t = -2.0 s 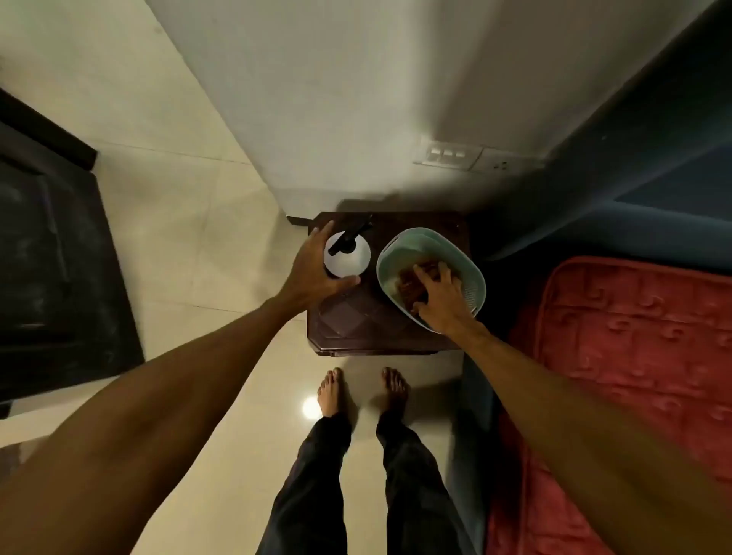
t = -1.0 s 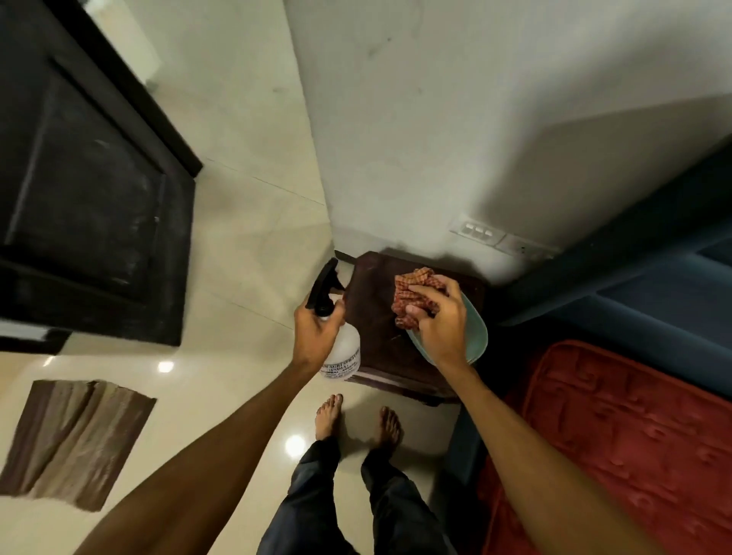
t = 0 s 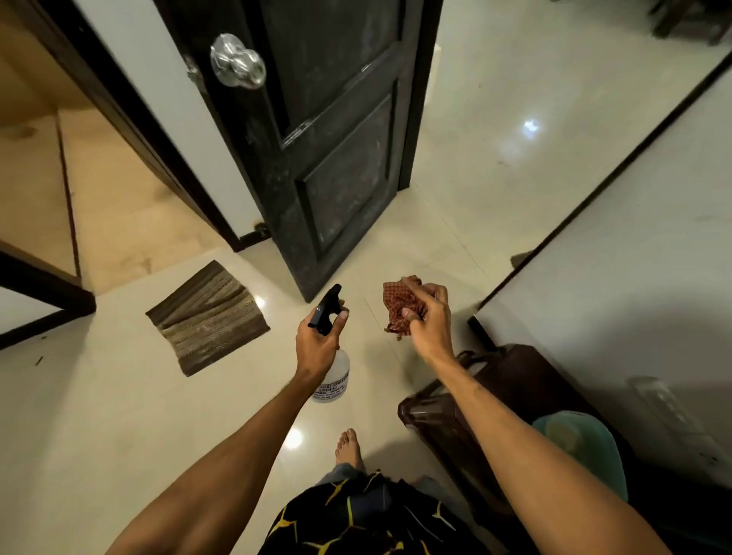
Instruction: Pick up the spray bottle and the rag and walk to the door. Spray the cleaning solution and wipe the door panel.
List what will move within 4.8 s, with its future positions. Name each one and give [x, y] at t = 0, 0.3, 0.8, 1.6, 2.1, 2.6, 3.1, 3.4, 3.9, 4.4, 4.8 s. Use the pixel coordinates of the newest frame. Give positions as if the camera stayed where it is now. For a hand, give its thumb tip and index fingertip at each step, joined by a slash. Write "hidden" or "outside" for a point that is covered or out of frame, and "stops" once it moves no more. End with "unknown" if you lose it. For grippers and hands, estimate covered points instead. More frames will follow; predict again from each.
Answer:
white spray bottle with black trigger: [329, 356] [299, 329] [294, 281] [283, 212] [328, 178] [350, 149] [383, 112] [396, 94] [404, 81] [423, 50] [427, 49]
red checkered rag: [403, 306] [368, 270] [348, 211] [313, 136] [343, 115] [355, 86] [384, 47] [393, 37] [404, 9] outside outside
left hand: [344, 309]/[339, 297] [312, 279]/[305, 277] [299, 236]/[292, 237] [279, 170]/[271, 176] [312, 145]/[304, 148] [334, 120]/[327, 120] [366, 83]/[360, 90] [378, 62]/[375, 72] [392, 43]/[386, 55] [417, 15]/[411, 22] [419, 16]/[415, 23]
right hand: [407, 315]/[404, 280] [368, 281]/[366, 263] [354, 217]/[348, 190] [317, 141]/[309, 126] [348, 132]/[334, 110] [368, 91]/[345, 70] [400, 53]/[376, 39] [406, 43]/[387, 30] [414, 18]/outside outside outside

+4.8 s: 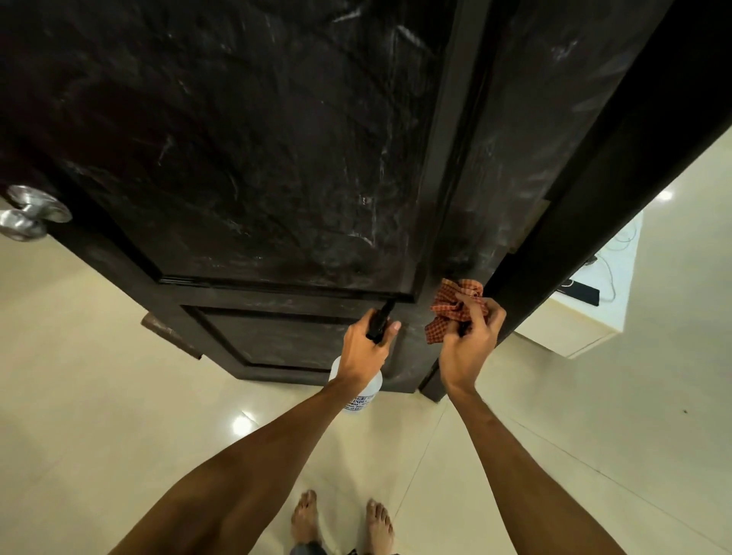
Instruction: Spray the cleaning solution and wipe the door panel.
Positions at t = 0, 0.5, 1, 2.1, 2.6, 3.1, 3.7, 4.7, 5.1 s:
white spray bottle with black trigger: [361, 366] [263, 378] [164, 375] [271, 381] [379, 411] [397, 403] [400, 406] [334, 400] [316, 398]
red checkered rag: [455, 308] [350, 305] [229, 296] [355, 301] [463, 320] [473, 265] [430, 274] [363, 309] [377, 317]
left hand: [397, 325]/[389, 326] [278, 325]/[275, 326] [172, 324]/[169, 322] [285, 326]/[279, 323] [407, 359]/[398, 354] [416, 347]/[406, 344] [403, 355]/[396, 354] [336, 352]/[331, 353] [320, 352]/[315, 353]
right hand: [456, 326]/[462, 299] [355, 321]/[349, 295] [240, 311]/[224, 286] [361, 315]/[352, 291] [463, 336]/[464, 308] [481, 282]/[469, 257] [437, 291]/[420, 273] [369, 321]/[348, 311] [391, 336]/[375, 334]

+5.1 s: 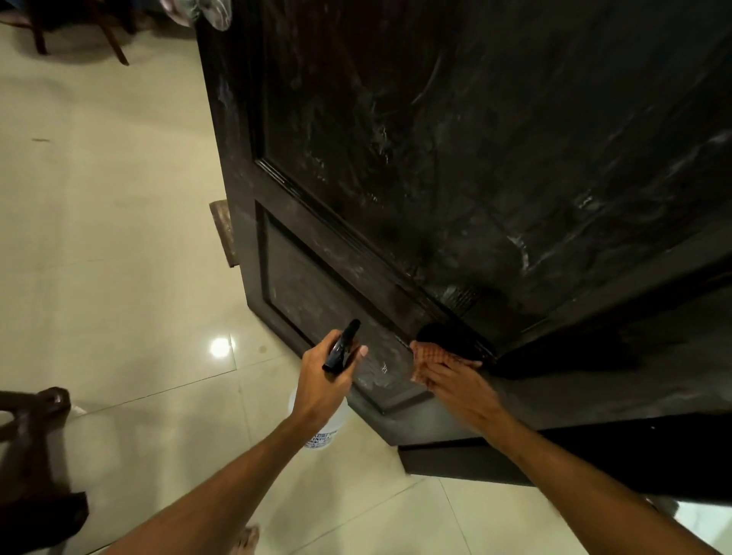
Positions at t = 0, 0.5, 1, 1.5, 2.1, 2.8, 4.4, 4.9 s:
white spray bottle with black trigger: [325, 397] [359, 436] [419, 481] [412, 477] [383, 437] [349, 419] [216, 266] [211, 241]
red checkered rag: [439, 359] [521, 381] [570, 380] [502, 395] [502, 375] [448, 356] [267, 178] [264, 179]
left hand: [365, 351]/[358, 347] [406, 388]/[397, 379] [465, 427]/[457, 420] [453, 428]/[444, 422] [418, 400]/[409, 403] [387, 387]/[378, 388] [236, 223]/[230, 222] [229, 198]/[224, 192]
right hand: [441, 391]/[423, 374] [530, 400]/[506, 362] [579, 402]/[565, 363] [499, 420]/[492, 382] [488, 392]/[484, 359] [441, 376]/[421, 346] [261, 195]/[255, 172] [260, 197]/[252, 182]

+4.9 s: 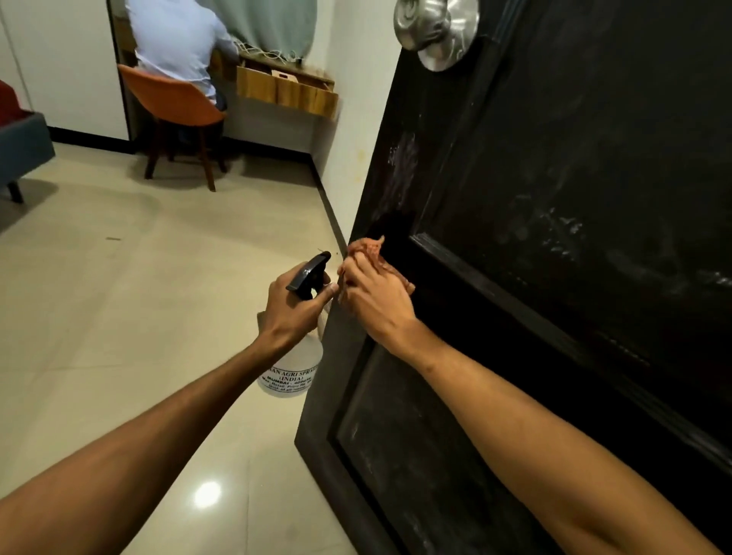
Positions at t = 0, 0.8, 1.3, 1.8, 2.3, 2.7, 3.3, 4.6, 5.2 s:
white spray bottle with black trigger: [295, 341] [303, 336] [323, 306] [306, 303] [348, 303] [383, 327] [447, 376] [584, 479] [410, 316]
red checkered rag: [373, 268] [463, 283] [441, 203] [427, 234] [459, 260] [637, 372] [633, 386] outside [659, 259]
left hand: [335, 282]/[329, 274] [351, 289]/[346, 284] [371, 257]/[365, 253] [352, 253]/[345, 251] [393, 257]/[386, 253] [436, 284]/[431, 280] [516, 340]/[509, 333] [728, 447]/[696, 437] [486, 266]/[473, 262]
right hand: [363, 289]/[356, 270] [462, 309]/[446, 262] [442, 231]/[430, 191] [420, 271]/[410, 232] [461, 285]/[451, 246] [619, 375]/[625, 345] [618, 388]/[629, 348] outside [637, 278]/[653, 203]

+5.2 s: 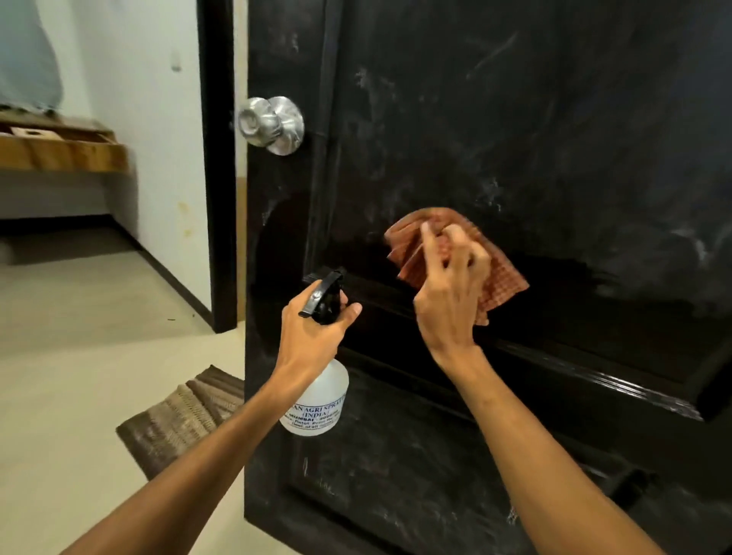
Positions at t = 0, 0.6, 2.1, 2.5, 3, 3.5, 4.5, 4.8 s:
white spray bottle with black trigger: [316, 371] [233, 373] [280, 329] [340, 340] [419, 354] [497, 394] [645, 447] [612, 478]
red checkered rag: [452, 261] [318, 279] [396, 176] [445, 256] [569, 276] [681, 324] outside outside
left hand: [356, 305]/[346, 305] [272, 304]/[259, 304] [313, 269]/[305, 267] [376, 280]/[367, 278] [461, 299]/[451, 294] [550, 342]/[540, 337] [722, 400]/[707, 392] [678, 434]/[666, 428]
right hand: [446, 276]/[435, 228] [305, 290]/[294, 272] [400, 220]/[382, 166] [445, 284]/[426, 239] [558, 295]/[568, 247] [645, 333]/[685, 292] outside [694, 479]/outside

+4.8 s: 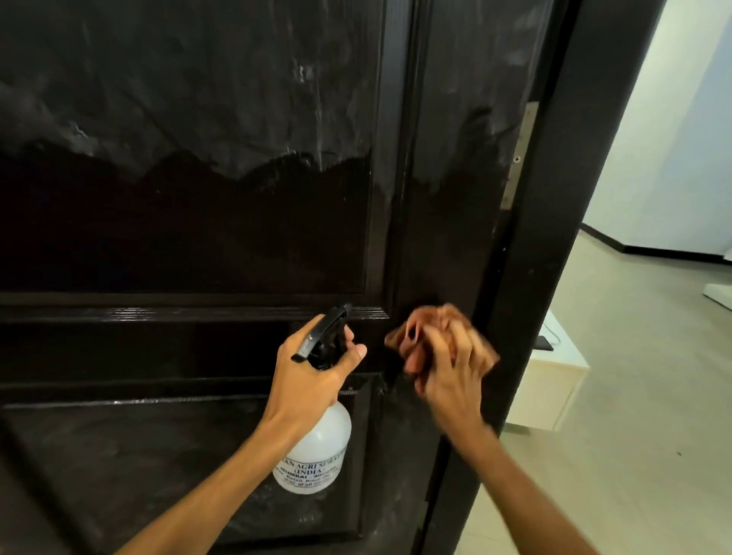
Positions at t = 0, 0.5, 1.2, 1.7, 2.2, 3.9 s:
white spray bottle with black trigger: [315, 417] [289, 463] [108, 481] outside outside outside
red checkered rag: [439, 346] [391, 378] [237, 348] [76, 354] outside outside
left hand: [363, 349]/[353, 348] [334, 388]/[326, 385] [157, 389]/[140, 393] outside outside outside
right hand: [421, 367]/[432, 324] [377, 384]/[391, 353] [247, 360]/[226, 326] [69, 377]/[31, 344] outside outside

